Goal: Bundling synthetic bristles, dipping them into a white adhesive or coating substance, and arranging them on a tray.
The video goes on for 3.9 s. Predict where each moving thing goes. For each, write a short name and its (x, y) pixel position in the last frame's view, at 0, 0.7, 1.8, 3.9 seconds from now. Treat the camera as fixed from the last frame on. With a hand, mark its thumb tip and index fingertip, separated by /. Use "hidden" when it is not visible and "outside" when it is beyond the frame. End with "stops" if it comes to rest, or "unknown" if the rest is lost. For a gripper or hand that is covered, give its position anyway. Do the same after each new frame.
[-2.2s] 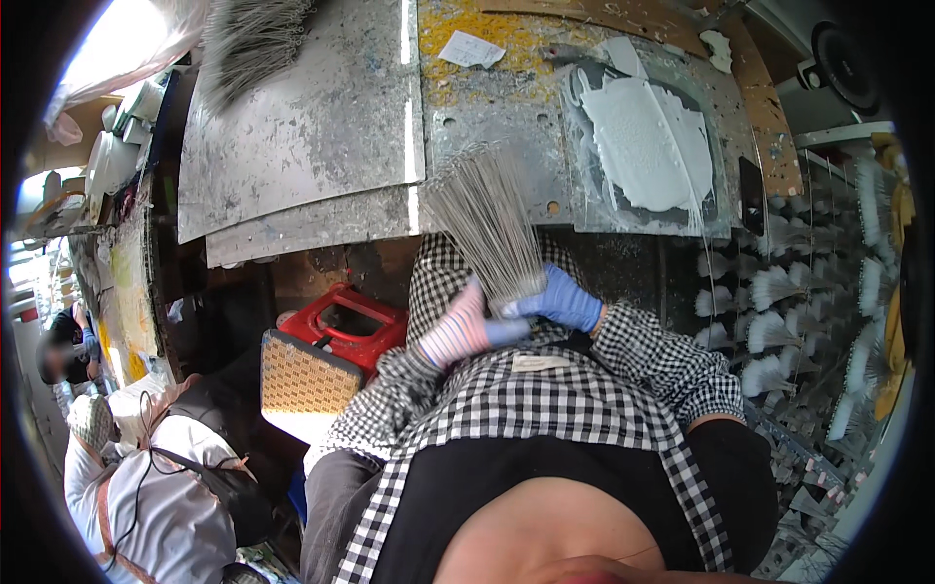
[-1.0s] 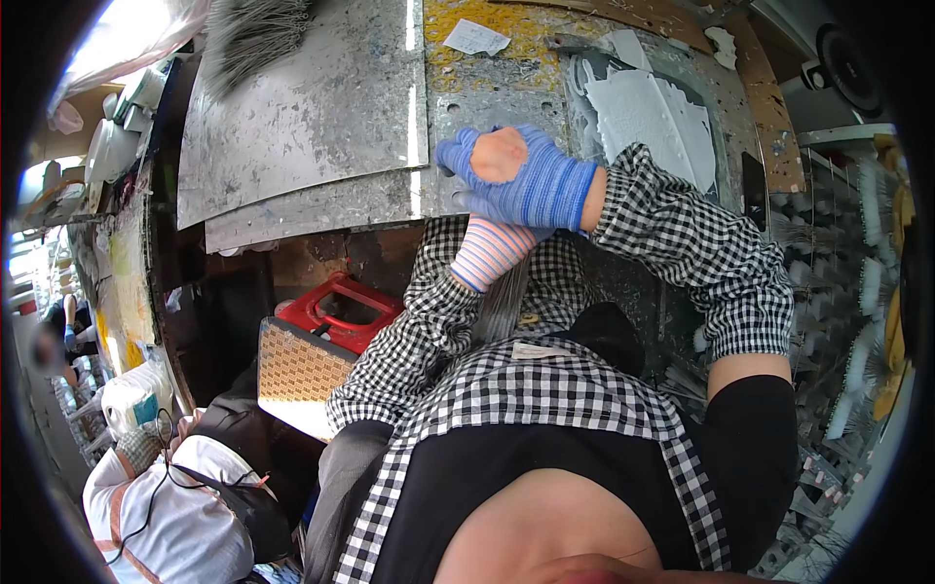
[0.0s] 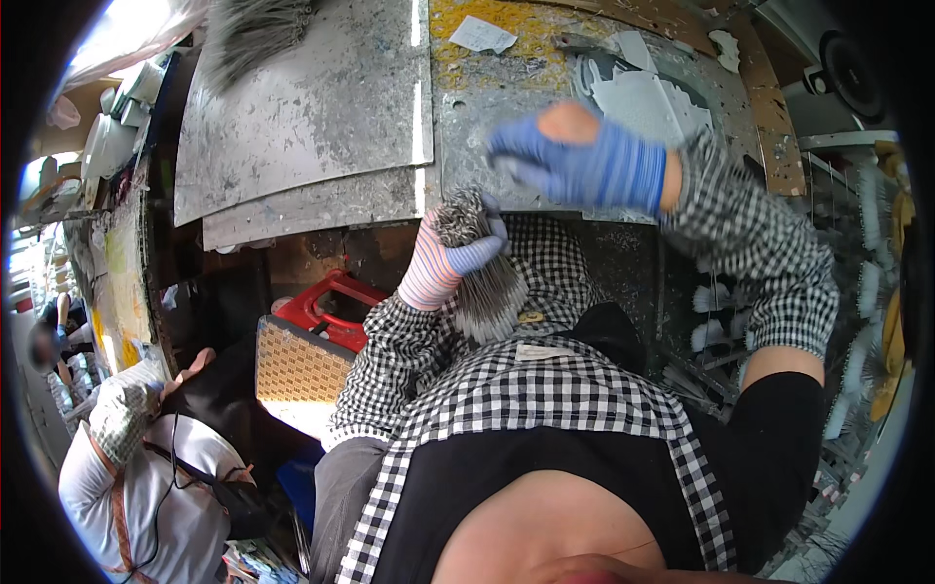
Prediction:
bundle of grey synthetic bristles: (479, 266) (480, 266) hidden (463, 184)
left hand: (503, 246)/(502, 216) (505, 230)/(501, 211) (541, 133)/(544, 83) (479, 207)/(479, 176)
right hand: (504, 159)/(493, 152) (521, 210)/(528, 194) (431, 89)/(418, 52) (490, 230)/(494, 136)

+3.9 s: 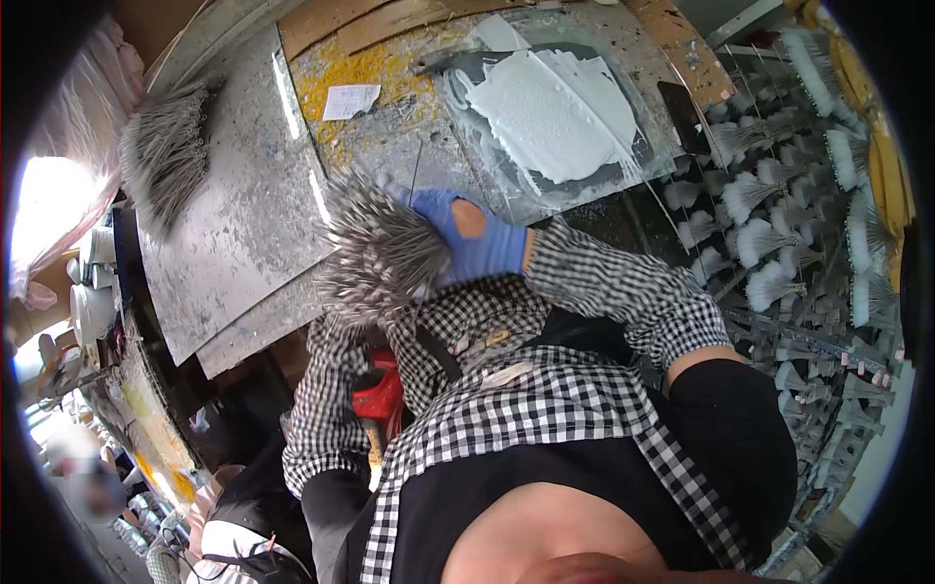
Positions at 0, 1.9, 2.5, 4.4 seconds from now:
bundle of grey synthetic bristles: (383, 251) (538, 132) (422, 241) (385, 194)
left hand: (409, 263)/(402, 230) (300, 350)/(309, 353) (504, 320)/(508, 290) (436, 204)/(379, 148)
right hand: (419, 286)/(383, 202) (540, 249)/(533, 230) (469, 338)/(452, 272) (394, 251)/(384, 184)

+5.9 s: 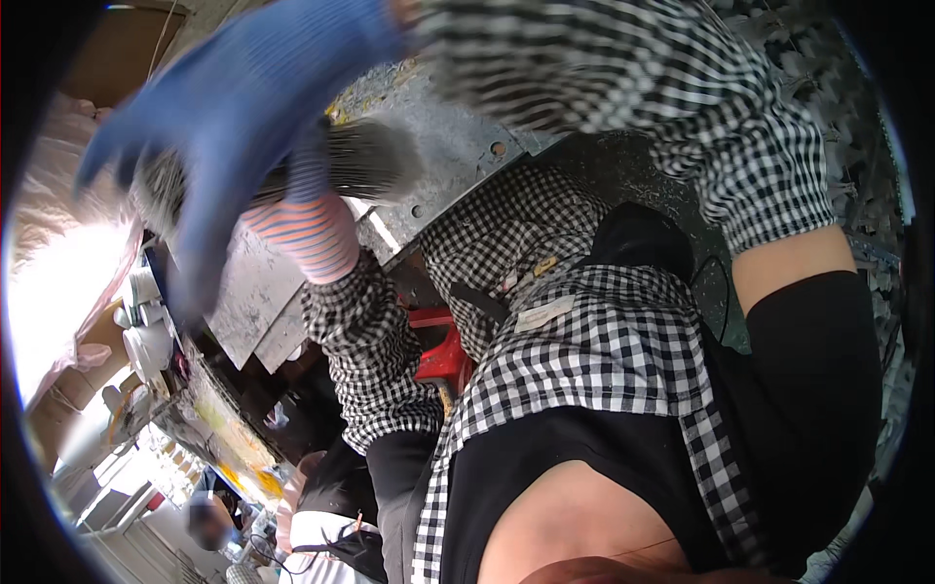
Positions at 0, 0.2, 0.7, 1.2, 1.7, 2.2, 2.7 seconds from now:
bundle of grey synthetic bristles: (278, 168) (246, 157) (363, 147) (378, 131) (412, 170) (402, 161) (385, 127)
left hand: (322, 117)/(261, 110) (293, 100)/(258, 97) (317, 17)/(254, 2) (341, 64)/(311, 72) (356, 61)/(324, 58) (362, 86)/(358, 58) (348, 66)/(346, 37)
right hand: (331, 215)/(257, 143) (337, 197)/(294, 130) (398, 190)/(329, 120) (403, 182)/(392, 114) (401, 138)/(378, 112) (397, 170)/(365, 119) (374, 159)/(359, 123)

